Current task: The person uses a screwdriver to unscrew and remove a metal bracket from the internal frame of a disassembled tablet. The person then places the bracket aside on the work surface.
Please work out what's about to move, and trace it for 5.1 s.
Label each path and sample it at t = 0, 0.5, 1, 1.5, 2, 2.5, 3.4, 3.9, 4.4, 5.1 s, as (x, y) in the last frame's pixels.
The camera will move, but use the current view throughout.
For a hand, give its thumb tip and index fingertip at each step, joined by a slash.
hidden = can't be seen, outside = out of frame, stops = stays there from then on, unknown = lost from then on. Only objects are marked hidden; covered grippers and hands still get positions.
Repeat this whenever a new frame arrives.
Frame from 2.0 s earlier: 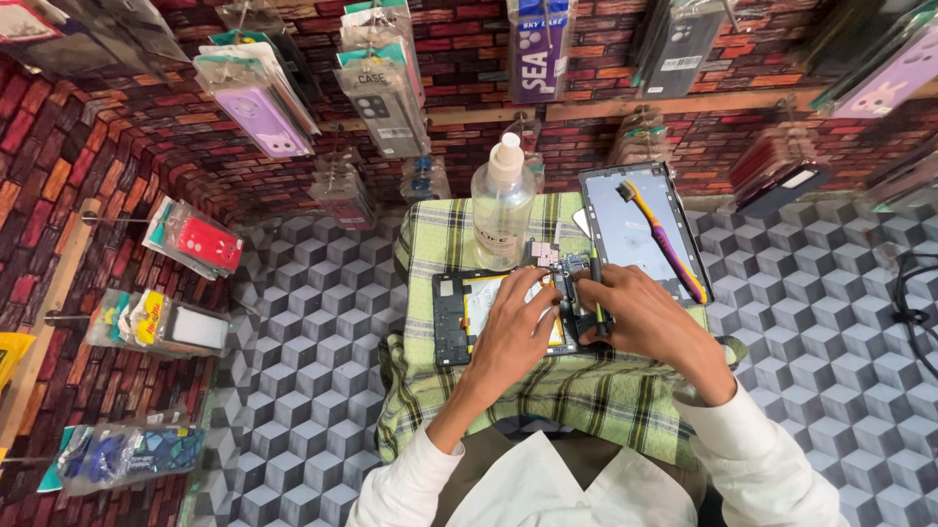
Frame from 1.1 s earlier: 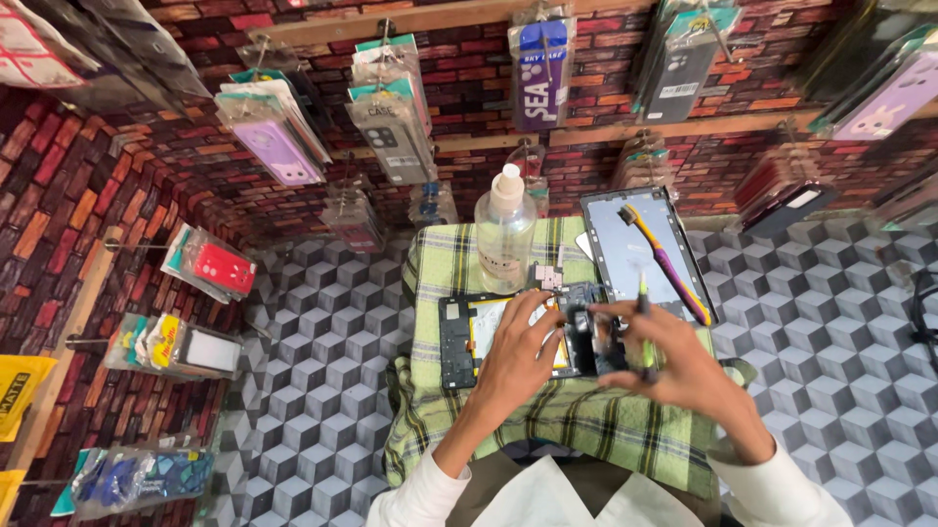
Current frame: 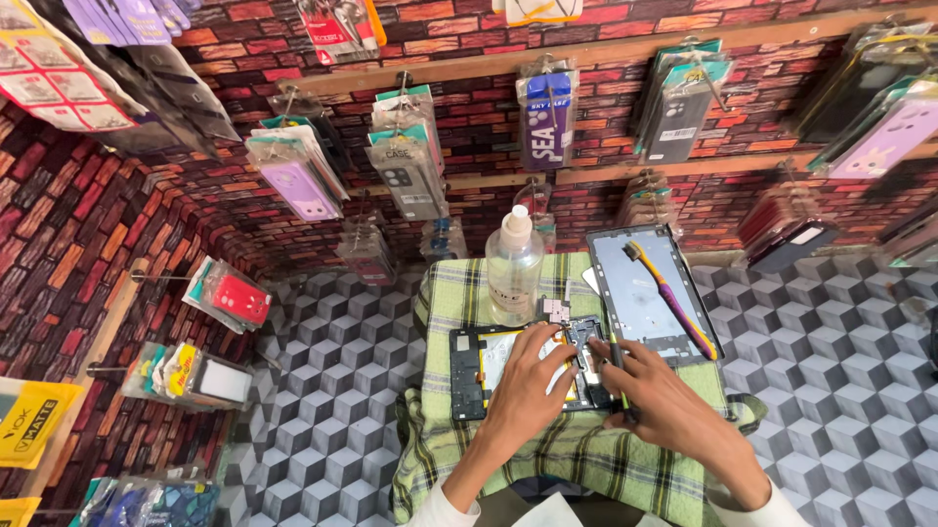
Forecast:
green and black screwdriver: (619, 369) (622, 352) (629, 347) (592, 390) (566, 380) (697, 299) (632, 393) (656, 479) (642, 420) (706, 290)
yellow and purple toothbrush: (670, 297) (670, 297) (670, 297) (670, 297) (670, 297) (659, 281) (605, 355) (633, 431) (623, 382) (664, 277)
blue circuit board with metal shields: (589, 362) (590, 357) (596, 363) (563, 390) (546, 408) hidden hidden hidden hidden hidden
left hand: (573, 372)/(572, 352) (573, 372)/(572, 352) (574, 371)/(571, 344) (544, 346)/(552, 321) (547, 347)/(556, 340) (567, 368)/(571, 352) (559, 368)/(560, 338) stops
right hand: (608, 429)/(604, 383) (607, 419)/(598, 364) (604, 420)/(607, 368) (566, 450)/(584, 403) (538, 448)/(562, 404) (655, 320)/(679, 311) (635, 415)/(619, 394) (658, 501)/(642, 471) (647, 455)/(629, 416) (673, 297)/(690, 299)

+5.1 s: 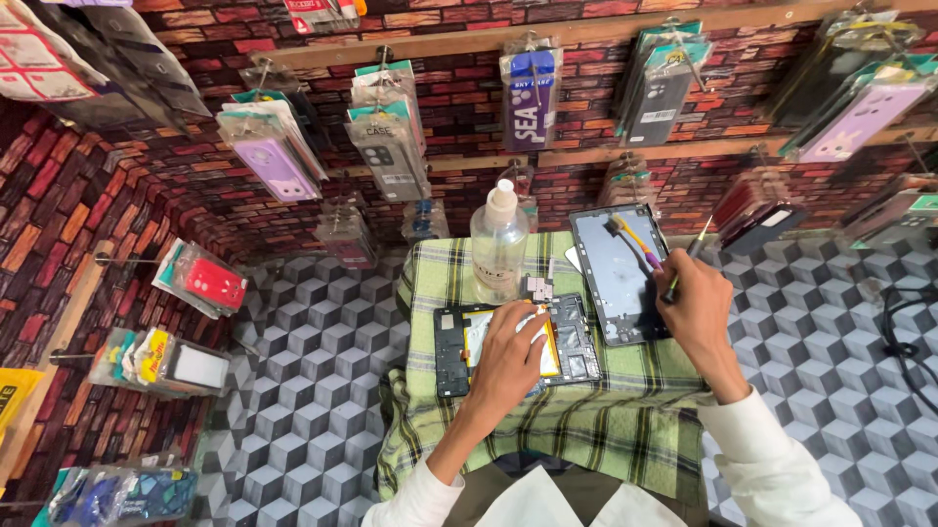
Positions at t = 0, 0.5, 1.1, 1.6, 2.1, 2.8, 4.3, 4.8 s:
green and black screwdriver: (684, 266) (639, 340) (552, 393) (552, 395) (553, 400) (590, 380) (614, 369) (608, 370)
yellow and purple toothbrush: (645, 253) (643, 273) stops
blue circuit board with metal shields: hidden hidden (522, 385) (520, 390) (521, 389) (547, 361) (572, 339) (572, 339)
left hand: (542, 339)/(545, 316) (534, 337)/(550, 316) (525, 314)/(539, 300) (526, 311)/(538, 299) (529, 313)/(538, 303) (535, 319)/(536, 301) (552, 349)/(553, 326) (557, 353)/(556, 328)
right hand: (653, 273)/(669, 275) (606, 342)/(624, 335) (531, 427)/(544, 406) (553, 439)/(552, 417) (529, 427)/(545, 412) (566, 408)/(577, 391) (594, 391)/(619, 386) (584, 397)/(608, 389)

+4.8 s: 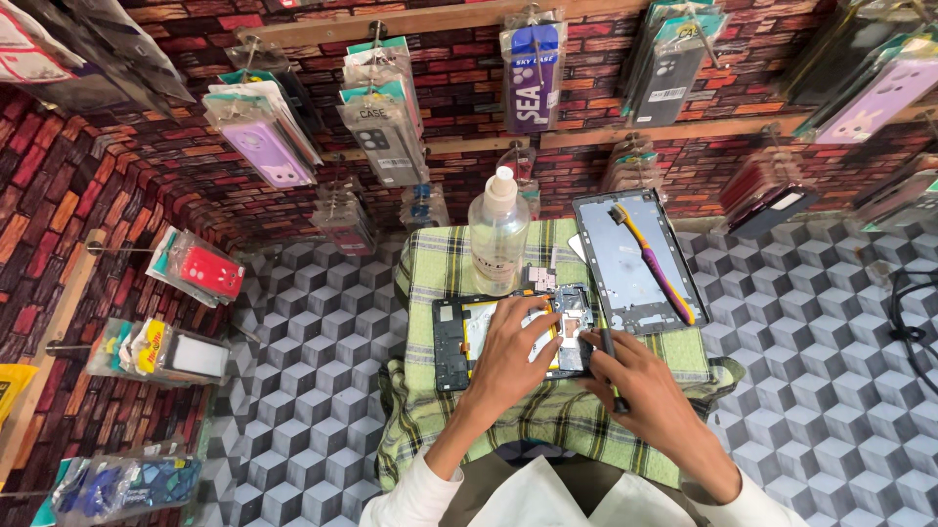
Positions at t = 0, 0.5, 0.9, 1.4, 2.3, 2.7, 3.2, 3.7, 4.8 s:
green and black screwdriver: (611, 360) (612, 352) (613, 348) (611, 342) (599, 317) (601, 310) (620, 284) (614, 279) (611, 341)
right hand: (586, 387)/(611, 380) (591, 381)/(611, 373) (587, 377)/(608, 369) (584, 376)/(606, 364) (580, 378)/(595, 335) (587, 366)/(584, 322) (599, 311)/(618, 299) (602, 309)/(621, 298) (588, 384)/(612, 362)

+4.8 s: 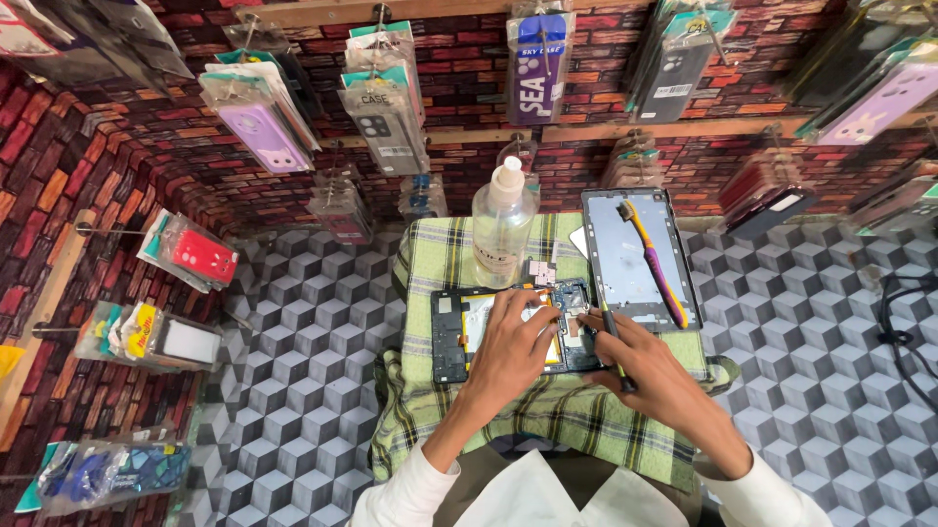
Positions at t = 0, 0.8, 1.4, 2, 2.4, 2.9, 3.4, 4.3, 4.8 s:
green and black screwdriver: (614, 338) (599, 335) (604, 331) (607, 321) (606, 323) stops
left hand: (555, 331)/(555, 313) (554, 333)/(555, 312) (556, 332)/(555, 312) (556, 334)/(556, 313) (556, 335)/(556, 314) (555, 335)/(555, 314) (556, 334)/(555, 314) (556, 334)/(558, 313) (565, 351)/(563, 323)
right hand: (589, 381)/(614, 360) (569, 384)/(596, 352) (581, 383)/(594, 345) (585, 383)/(610, 343) (583, 382)/(590, 332) (580, 381)/(607, 343) (581, 387)/(605, 345) (580, 376)/(600, 347) (586, 375)/(595, 344)

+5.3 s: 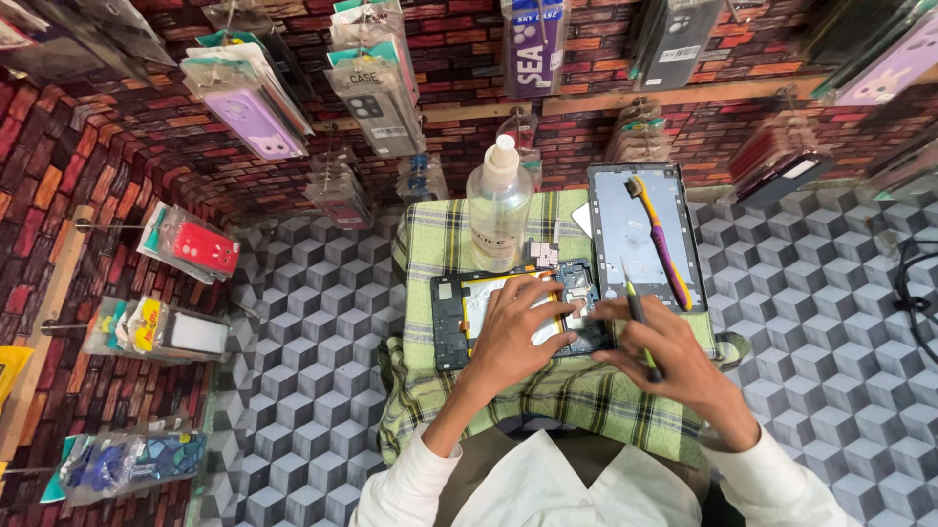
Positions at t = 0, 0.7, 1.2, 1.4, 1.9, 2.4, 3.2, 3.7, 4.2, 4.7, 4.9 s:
green and black screwdriver: (639, 322) (682, 327) (664, 340) (659, 343) (658, 344) (651, 381) (678, 359) (671, 349) (670, 349) (633, 362) (628, 363)
left hand: (573, 341)/(573, 308) (575, 358)/(580, 322) (581, 355)/(579, 321) (581, 353)/(580, 319) (580, 353)/(581, 316) (577, 352)/(578, 315) (584, 365)/(578, 323) (585, 360)/(582, 321) (583, 361)/(582, 325) (571, 365)/(565, 342) (571, 369)/(570, 339)
right hand: (599, 360)/(637, 348) (661, 332)/(633, 317) (639, 343)/(624, 341) (637, 344)/(623, 343) (635, 345)/(623, 343) (615, 368)/(620, 363) (644, 351)/(642, 346) (642, 344)/(638, 345) (640, 338)/(638, 325) (599, 368)/(618, 351) (598, 367)/(613, 352)

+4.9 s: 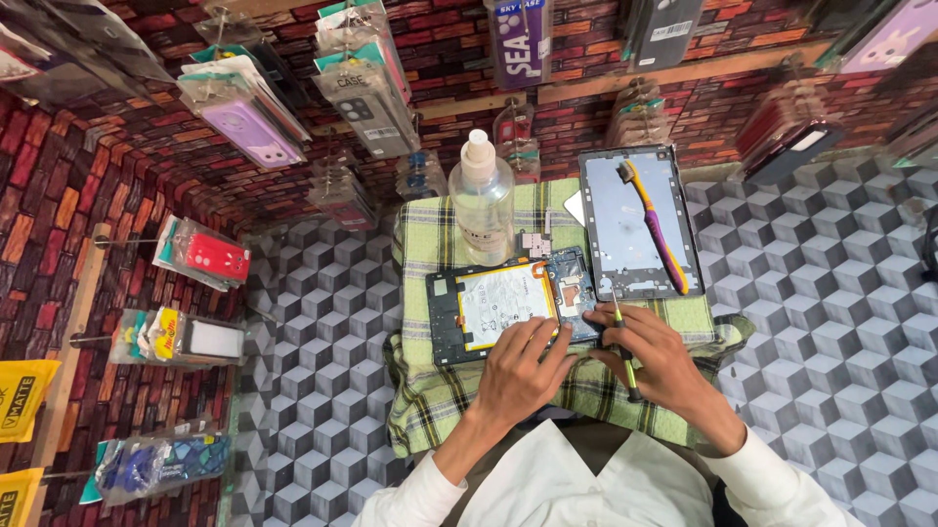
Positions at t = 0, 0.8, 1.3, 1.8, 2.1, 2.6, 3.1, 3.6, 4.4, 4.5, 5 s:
green and black screwdriver: (624, 351) (615, 369) (612, 367) (612, 368) (616, 369) (615, 364) (624, 360) stops
left hand: (568, 359)/(565, 330) (567, 368)/(562, 349) (543, 352)/(522, 325) (551, 363)/(541, 321) (561, 368)/(544, 328) (569, 358)/(573, 324) (563, 349)/(572, 325) (571, 360)/(572, 325) (563, 351)/(573, 325) (564, 350)/(569, 328) (568, 355)/(566, 335)
right hand: (595, 357)/(608, 341) (608, 372)/(598, 354) (592, 369)/(592, 354) (605, 373)/(596, 352) (605, 374)/(598, 353) (602, 369)/(597, 353) (603, 364)/(611, 347) stops

